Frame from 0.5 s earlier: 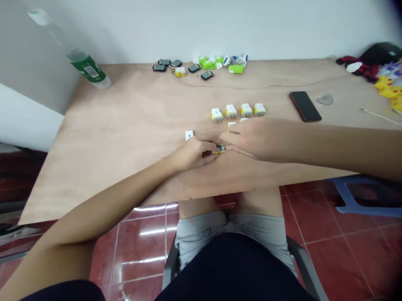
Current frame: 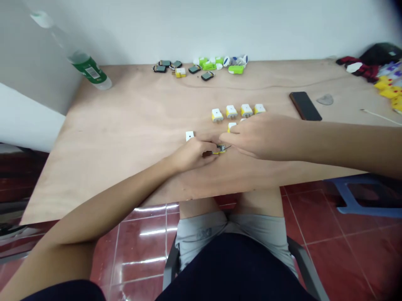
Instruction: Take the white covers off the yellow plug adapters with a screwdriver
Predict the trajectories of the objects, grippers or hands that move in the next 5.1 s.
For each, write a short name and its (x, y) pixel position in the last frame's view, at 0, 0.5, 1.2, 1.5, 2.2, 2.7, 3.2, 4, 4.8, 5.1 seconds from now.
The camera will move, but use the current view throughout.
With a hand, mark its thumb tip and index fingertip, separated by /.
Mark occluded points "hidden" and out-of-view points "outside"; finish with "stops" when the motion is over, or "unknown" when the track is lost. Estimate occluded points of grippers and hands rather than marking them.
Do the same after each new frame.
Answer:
purple-handled screwdriver: (229, 146) (257, 134) (231, 158) (229, 159) (227, 162) (250, 130) (237, 134) (228, 137) (227, 136) (240, 129)
yellow plug adapter: (221, 149) (220, 150) (218, 161) (219, 162) (219, 161) (220, 160) (220, 160) hidden (220, 161) (220, 160)
left hand: (218, 155)/(222, 157) (219, 158)/(221, 153) (224, 170)/(216, 164) (224, 169)/(214, 165) (225, 168)/(217, 166) stops
right hand: (242, 138)/(230, 142) (247, 137)/(249, 140) (224, 157)/(223, 160) (225, 157)/(224, 162) (226, 158)/(222, 163) (265, 112)/(249, 139) (243, 123)/(236, 144) (225, 134)/(217, 137) (227, 138)/(226, 129) (251, 125)/(245, 117)

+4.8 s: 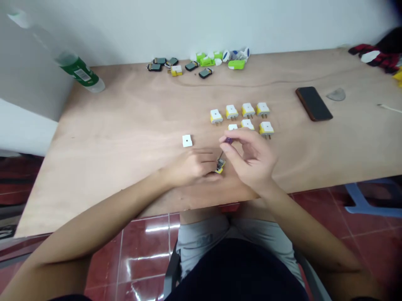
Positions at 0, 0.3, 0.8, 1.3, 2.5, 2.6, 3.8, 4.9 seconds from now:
purple-handled screwdriver: (227, 144) (241, 136) (239, 149) (234, 153) hidden hidden hidden hidden
tiny white plastic insert: hidden hidden hidden hidden (206, 144) (207, 144) (206, 143) (197, 125)
left hand: (224, 177)/(215, 172) (225, 178)/(215, 173) (224, 177)/(217, 173) (224, 175)/(214, 173) (207, 146)/(206, 147) (207, 145)/(206, 146) (207, 145)/(207, 144) (198, 126)/(198, 128)
right hand: (226, 145)/(224, 136) (253, 132)/(247, 124) (226, 161)/(225, 164) (224, 161)/(225, 169) (210, 140)/(214, 146) (212, 140)/(216, 146) (211, 143)/(213, 148) (199, 143)/(200, 139)

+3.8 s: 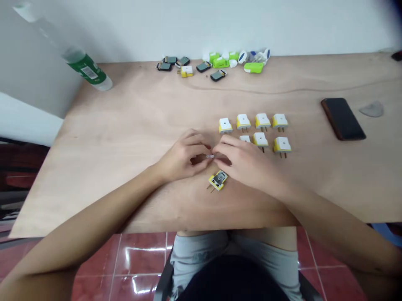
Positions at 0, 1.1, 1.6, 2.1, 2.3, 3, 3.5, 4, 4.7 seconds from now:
purple-handled screwdriver: hidden hidden (219, 163) (216, 162) (216, 162) (226, 159) (243, 176) (249, 151) hidden
yellow plug adapter: (219, 179) (219, 179) (219, 179) (219, 179) (219, 179) (219, 179) (222, 179) (218, 156) (215, 152)
tiny white plastic insert: (211, 156) (203, 136) hidden hidden hidden hidden (206, 152) stops
left hand: (212, 159)/(212, 157) (204, 137)/(204, 138) (207, 148)/(206, 150) (205, 151)/(206, 153) (206, 152)/(206, 153) (201, 151)/(209, 150) (201, 151)/(206, 141) (202, 155)/(201, 148) (201, 153)/(198, 149)
right hand: (218, 156)/(219, 162) (204, 154)/(206, 149) (212, 162)/(210, 166) (210, 160)/(209, 166) (207, 162)/(207, 165) (213, 159)/(210, 164) (222, 185)/(220, 181) (224, 160)/(213, 159) (210, 153)/(209, 156)

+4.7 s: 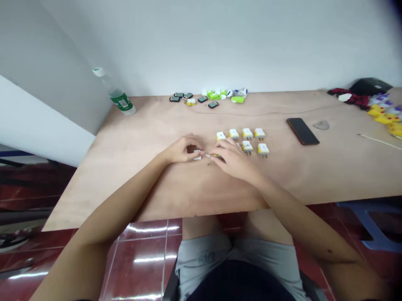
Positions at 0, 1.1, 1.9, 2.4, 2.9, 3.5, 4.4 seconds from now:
purple-handled screwdriver: hidden hidden (270, 180) (270, 180) (270, 180) (230, 154) (248, 132)
yellow plug adapter: (215, 156) hidden (223, 152) stops
yellow plug adapter: (236, 148) (236, 148) (236, 148) (236, 148) (243, 170) (235, 175) (221, 184)
white adapter cover: (236, 146) (236, 146) (236, 146) (236, 146) (244, 169) (236, 174) (222, 182)
left hand: (205, 155)/(202, 154) (205, 153)/(202, 155) (219, 160)/(220, 154) (232, 156)/(233, 152) (249, 177)/(241, 180) unknown
right hand: (212, 155)/(210, 158) (207, 163)/(207, 168) (262, 178)/(254, 176) (262, 177)/(254, 175) (262, 175)/(254, 175) (221, 155)/(223, 157) (236, 127)/(229, 128)

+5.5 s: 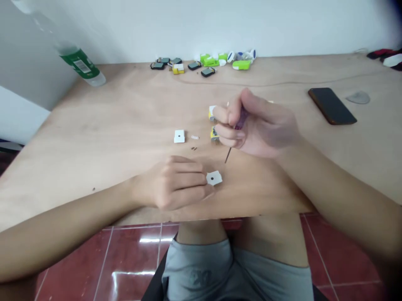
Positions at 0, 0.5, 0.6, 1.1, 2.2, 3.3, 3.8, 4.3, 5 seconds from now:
purple-handled screwdriver: (237, 130) (229, 139) (229, 140) (225, 147) (216, 153) (225, 150) (223, 145) (218, 156) (221, 152)
left hand: (209, 195)/(213, 200) (210, 188)/(211, 186) (210, 187)/(209, 188) (213, 187)/(211, 189) (210, 191)/(207, 174) (212, 192)/(206, 179) (211, 195)/(203, 181) (210, 192)/(205, 178) (211, 192)/(205, 178)
right hand: (237, 93)/(234, 124) (226, 110)/(227, 138) (225, 110)/(226, 139) (220, 129)/(218, 164) (156, 142)/(217, 166) (210, 137)/(236, 145) (226, 152)/(227, 155) (208, 160)/(207, 165) (201, 128)/(220, 138)

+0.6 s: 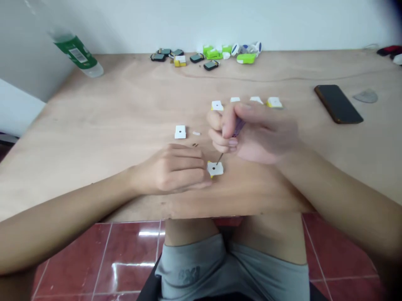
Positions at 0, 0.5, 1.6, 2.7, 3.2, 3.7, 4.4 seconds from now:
purple-handled screwdriver: (234, 135) (230, 143) (221, 149) (228, 146) (225, 141) (221, 152) (224, 148)
left hand: (211, 184)/(210, 185) (214, 184)/(212, 186) (211, 188)/(208, 170) (213, 189)/(206, 176) (212, 192)/(204, 177) (211, 189)/(206, 175) (212, 189)/(206, 174)
right hand: (231, 102)/(230, 134) (225, 122)/(222, 160) (155, 134)/(220, 163) (212, 132)/(240, 142) (229, 148)/(229, 151) (210, 156)/(209, 162) (203, 122)/(223, 133)

